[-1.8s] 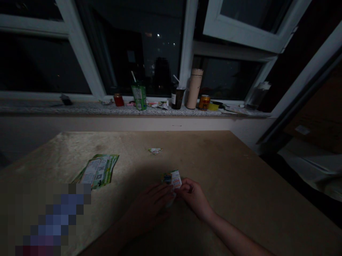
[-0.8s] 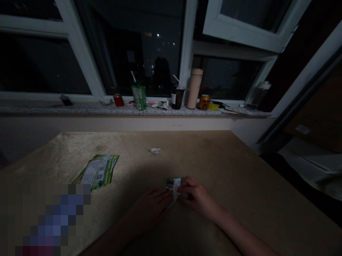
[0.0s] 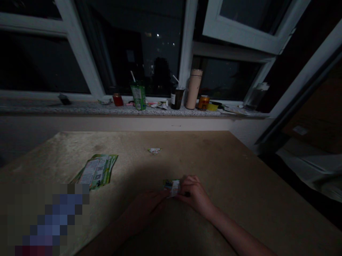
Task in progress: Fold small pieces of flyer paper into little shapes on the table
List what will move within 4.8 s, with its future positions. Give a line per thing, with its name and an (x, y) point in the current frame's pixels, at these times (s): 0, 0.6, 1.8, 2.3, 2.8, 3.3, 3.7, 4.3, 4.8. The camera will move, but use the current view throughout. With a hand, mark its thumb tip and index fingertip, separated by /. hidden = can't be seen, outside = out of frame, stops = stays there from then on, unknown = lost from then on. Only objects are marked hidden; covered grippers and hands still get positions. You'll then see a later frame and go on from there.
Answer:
left hand: (164, 204)/(173, 194) (168, 220)/(175, 191) (174, 226)/(177, 192) (172, 230)/(176, 191) unknown
right hand: (174, 197)/(180, 198) (174, 187)/(178, 191) (175, 185)/(179, 190) (176, 186)/(174, 179) (186, 192)/(176, 184) (185, 207)/(174, 192) (184, 211)/(173, 193) (180, 214)/(170, 192) (179, 209)/(170, 193)

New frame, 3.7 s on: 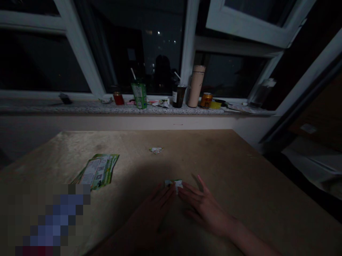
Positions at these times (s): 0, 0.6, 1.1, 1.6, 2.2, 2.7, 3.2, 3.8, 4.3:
left hand: (173, 233)/(179, 193) (171, 236)/(175, 193) (164, 223)/(172, 195) (167, 212)/(174, 186) (170, 225)/(176, 189) (174, 225)/(176, 188) (172, 218)/(176, 189) (169, 197)/(173, 185) (168, 193)/(173, 184)
right hand: (187, 213)/(175, 194) (182, 216)/(172, 193) (181, 211)/(173, 194) (182, 212)/(173, 194) (182, 210)/(173, 194) (179, 207)/(172, 197) (181, 204)/(173, 196) (177, 196)/(170, 185) (177, 197)/(170, 191)

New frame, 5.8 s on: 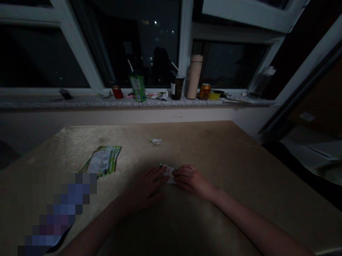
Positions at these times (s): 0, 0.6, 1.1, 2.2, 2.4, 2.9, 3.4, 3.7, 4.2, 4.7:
left hand: (164, 194)/(171, 177) (168, 213)/(174, 181) (170, 211)/(174, 180) (167, 200)/(172, 177) (168, 207)/(172, 178) (168, 214)/(172, 179) (170, 217)/(173, 179) (167, 210)/(172, 175) stops
right hand: (176, 185)/(172, 183) (172, 171)/(176, 174) (176, 171)/(179, 174) (175, 171)/(179, 173) (175, 171)/(179, 173) (175, 170)/(179, 173) (175, 170)/(179, 173) (175, 170)/(179, 173) stops

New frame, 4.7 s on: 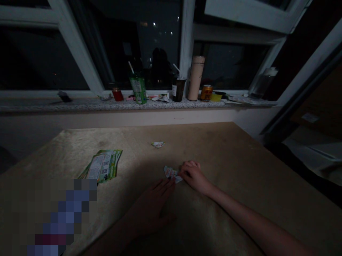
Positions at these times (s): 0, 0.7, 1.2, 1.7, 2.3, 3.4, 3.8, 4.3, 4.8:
left hand: (173, 217)/(178, 184) (174, 218)/(180, 184) (175, 218)/(179, 185) (175, 220)/(179, 185) (174, 221)/(175, 187) (175, 234)/(175, 187) (174, 233)/(174, 188) (174, 227)/(174, 187) (168, 208)/(170, 180)
right hand: (180, 172)/(181, 176) (182, 196)/(174, 182) (183, 198)/(177, 182) (183, 196)/(176, 183) (180, 195)/(172, 187) (184, 191)/(178, 181) (185, 188)/(182, 180) (185, 189)/(181, 180) (184, 197)/(179, 188)

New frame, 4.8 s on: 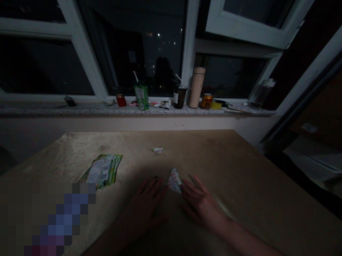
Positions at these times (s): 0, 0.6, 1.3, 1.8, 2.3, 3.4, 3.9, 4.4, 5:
small green and white flyer piece: (175, 181) (175, 188) (177, 191) (176, 192) (178, 193) (176, 194) (177, 194) (173, 192) (174, 192)
left hand: (167, 218)/(169, 187) (167, 210)/(169, 185) (169, 203)/(178, 193) (172, 205)/(178, 194) (171, 201)/(178, 194) (170, 192)/(170, 191) (172, 196)/(176, 189) (187, 245)/(182, 202) (180, 244)/(181, 196)
right hand: (183, 206)/(178, 196) (178, 222)/(171, 210) (185, 201)/(177, 189) (183, 200)/(178, 197) (183, 202)/(180, 198) (180, 191)/(181, 192) stops

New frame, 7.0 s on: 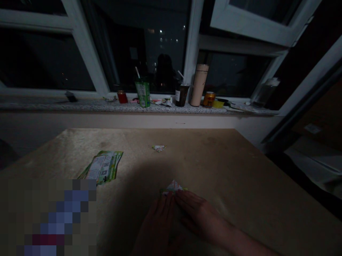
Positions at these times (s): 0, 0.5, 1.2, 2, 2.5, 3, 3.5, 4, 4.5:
left hand: (181, 235)/(176, 202) (181, 235)/(176, 202) (184, 238)/(174, 200) (181, 236)/(175, 198) (180, 236)/(177, 196) (178, 234)/(178, 195) (172, 236)/(168, 195) (177, 242)/(168, 196) (170, 194)/(171, 179)
right hand: (182, 219)/(173, 199) (183, 218)/(172, 199) (184, 221)/(173, 196) (184, 214)/(174, 193) (187, 207)/(180, 195) (190, 199)/(183, 196) stops

